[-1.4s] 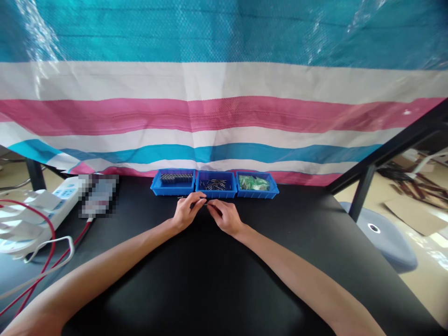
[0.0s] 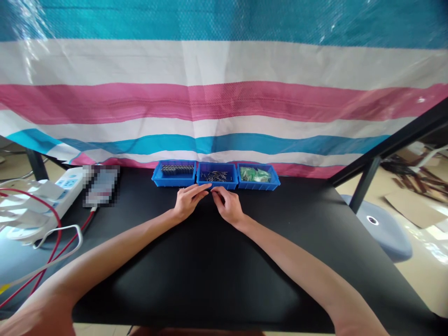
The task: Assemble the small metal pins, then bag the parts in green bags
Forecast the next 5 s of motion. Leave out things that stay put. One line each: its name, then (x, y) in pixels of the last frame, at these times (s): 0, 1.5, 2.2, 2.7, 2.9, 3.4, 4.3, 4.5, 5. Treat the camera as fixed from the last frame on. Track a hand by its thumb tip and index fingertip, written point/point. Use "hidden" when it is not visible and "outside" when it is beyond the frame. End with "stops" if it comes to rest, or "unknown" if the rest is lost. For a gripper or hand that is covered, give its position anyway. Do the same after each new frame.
small metal pin: (211, 190) (222, 182) hidden hidden hidden hidden hidden hidden hidden
left hand: (206, 192)/(210, 185) (205, 191)/(204, 195) (205, 192)/(204, 196) (200, 183)/(197, 186) (184, 189)/(183, 193) (186, 194)/(186, 195) (206, 189)/(208, 186) (207, 189)/(208, 182) (206, 188)/(202, 197)
right hand: (215, 194)/(211, 192) (220, 185)/(219, 194) (221, 184)/(216, 187) (218, 188)/(214, 192) (218, 188)/(214, 192) (217, 188)/(213, 192) (214, 191)/(212, 191) stops

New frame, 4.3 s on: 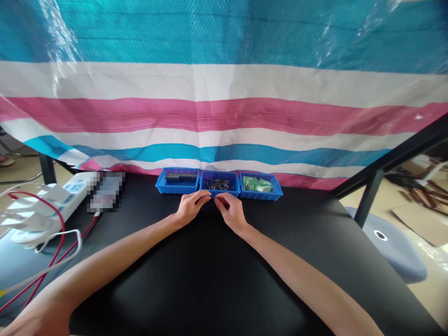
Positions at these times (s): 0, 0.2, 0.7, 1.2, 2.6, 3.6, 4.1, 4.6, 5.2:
left hand: (209, 198)/(210, 194) (209, 198)/(210, 191) (209, 197)/(205, 205) (211, 201)/(212, 199) (208, 200)/(208, 196) (208, 199)/(210, 199) (207, 199)/(211, 197) (203, 197)/(210, 190) (209, 200)/(208, 199)

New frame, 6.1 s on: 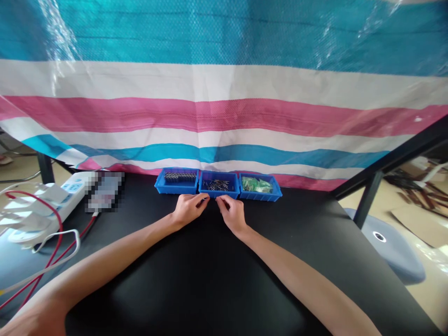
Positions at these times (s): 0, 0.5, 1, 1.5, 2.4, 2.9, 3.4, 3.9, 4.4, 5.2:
left hand: (208, 200)/(209, 198) (205, 202)/(206, 202) (205, 208)/(209, 206) (206, 203)/(207, 204) (202, 196)/(204, 195) (210, 198)/(211, 198) (205, 196)/(201, 205) (205, 198)/(206, 201) (202, 196)/(208, 195) (208, 202)/(210, 197)
right hand: (218, 198)/(216, 203) (219, 198)/(217, 204) (219, 198)/(217, 204) (211, 207)/(206, 199) (206, 212)/(206, 205) (218, 199)/(213, 199) (215, 202)/(212, 199) (216, 202)/(212, 201) (215, 201)/(213, 205) (212, 206)/(209, 206)

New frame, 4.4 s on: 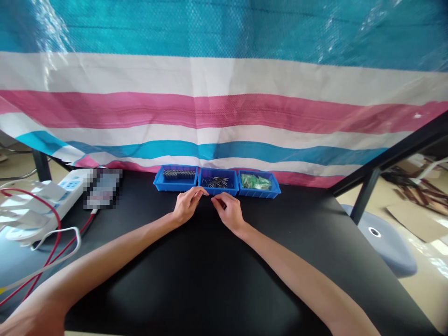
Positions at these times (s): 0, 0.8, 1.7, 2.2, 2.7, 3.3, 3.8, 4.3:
left hand: (201, 193)/(206, 192) (207, 199)/(209, 194) (207, 199)/(208, 202) (202, 195)/(208, 194) (208, 201)/(211, 197) (209, 199)/(208, 195) (205, 198)/(205, 197) (202, 195)/(209, 191)
right hand: (214, 198)/(212, 202) (210, 203)/(208, 203) (213, 201)/(216, 212) (213, 199)/(217, 213) (215, 200)/(212, 201) (215, 200)/(213, 200) (213, 201)/(210, 203) (217, 199)/(212, 200)

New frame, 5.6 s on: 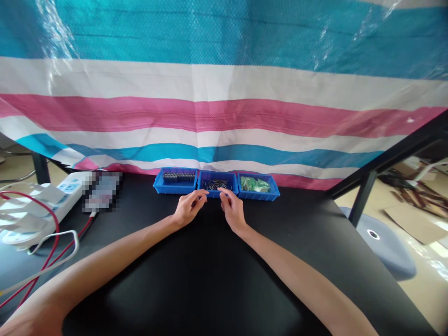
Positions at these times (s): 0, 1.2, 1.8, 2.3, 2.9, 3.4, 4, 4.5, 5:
large bunch of green bags: (253, 185) (253, 185) (248, 180) (246, 176) (210, 213) (215, 213) (220, 216) stops
small green bag: hidden hidden hidden hidden (216, 185) (214, 179) (213, 173) (215, 204) (218, 205)
left hand: (204, 199)/(208, 193) (206, 198)/(210, 198) (208, 199)/(211, 198) (207, 198)/(210, 197) (198, 189)/(201, 188) (198, 247)/(207, 214) (211, 237)/(218, 215) (209, 226)/(211, 207) (212, 231)/(220, 211)
right hand: (222, 194)/(218, 190) (250, 175)/(260, 175) (245, 185)/(250, 181) (256, 175)/(256, 169) (208, 214)/(206, 196) (209, 188)/(219, 180) (216, 174)/(220, 175) (225, 202)/(227, 203) (236, 177)/(249, 179)

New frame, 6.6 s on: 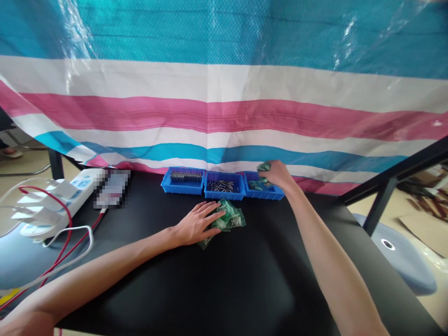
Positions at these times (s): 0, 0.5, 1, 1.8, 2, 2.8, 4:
large bunch of green bags: (225, 219) (211, 227) (221, 225) stops
small bunch of green bags: (265, 169) (219, 215) (234, 225) (234, 225) (232, 232) (232, 234) (237, 235)
small green bag: (259, 185) (259, 185) (248, 194) (230, 210) (222, 211) stops
left hand: (219, 232)/(226, 213) (205, 207)/(208, 195) (218, 228)/(226, 212) (213, 227)/(216, 206) (206, 230)/(213, 209) (213, 232)/(218, 209) (207, 237)/(211, 208)
right hand: (260, 174)/(261, 172) (214, 218)/(209, 198) (255, 184)/(263, 178) (234, 208)/(233, 203) (230, 227)/(225, 210) (229, 227)/(231, 204) (232, 234)/(232, 208)

